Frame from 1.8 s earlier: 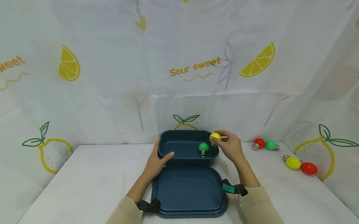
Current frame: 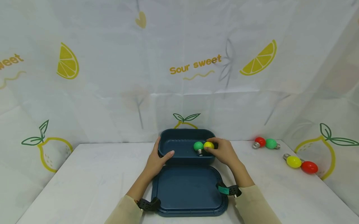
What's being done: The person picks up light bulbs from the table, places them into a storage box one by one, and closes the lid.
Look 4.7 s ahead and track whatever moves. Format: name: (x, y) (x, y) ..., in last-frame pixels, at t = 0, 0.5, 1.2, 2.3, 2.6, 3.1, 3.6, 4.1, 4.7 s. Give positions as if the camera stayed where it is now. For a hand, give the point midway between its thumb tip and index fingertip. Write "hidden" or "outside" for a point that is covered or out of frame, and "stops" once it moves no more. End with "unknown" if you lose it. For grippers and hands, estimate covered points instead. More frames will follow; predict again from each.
yellow light bulb: (209, 146) (209, 147) (208, 146) (197, 144) stops
red light bulb: (260, 142) (260, 142) (260, 142) (260, 142) (260, 142) (260, 142) (258, 140) (254, 142) (248, 143)
right hand: (210, 145) (210, 146) (210, 145) (230, 138) (241, 140) (250, 139) (257, 138) (256, 141) (250, 142)

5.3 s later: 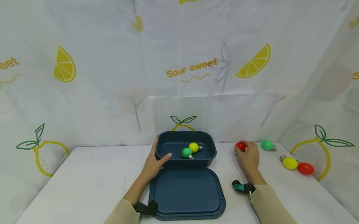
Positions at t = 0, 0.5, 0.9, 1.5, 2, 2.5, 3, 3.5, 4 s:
red light bulb: (241, 146) (240, 149) (237, 149) (237, 148) (234, 148) (231, 144) (227, 141) (221, 142) (217, 143)
right hand: (243, 145) (243, 147) (241, 147) (241, 146) (238, 145) (235, 141) (231, 138) (225, 139) (219, 140)

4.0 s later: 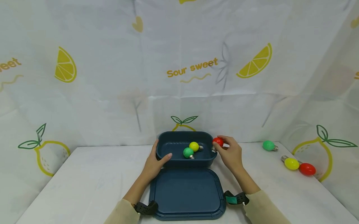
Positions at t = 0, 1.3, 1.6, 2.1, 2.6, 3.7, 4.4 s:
red light bulb: (218, 143) (209, 147) (209, 147) (207, 149) (206, 149) (207, 150) (203, 150)
right hand: (220, 140) (212, 146) stops

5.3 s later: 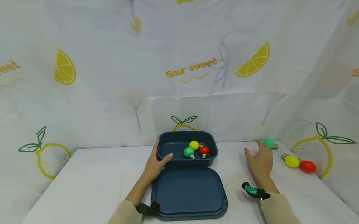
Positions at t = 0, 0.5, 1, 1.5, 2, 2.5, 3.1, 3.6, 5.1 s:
yellow light bulb: (291, 161) (291, 161) (291, 161) (291, 161) (292, 161) (282, 158) (272, 157) (265, 157) (260, 161)
red light bulb: (307, 166) (307, 166) hidden hidden hidden (289, 162) (283, 158) stops
right hand: (256, 145) (271, 149) (292, 153) (298, 155) (301, 157) (290, 157) (279, 156) (268, 157) (261, 156)

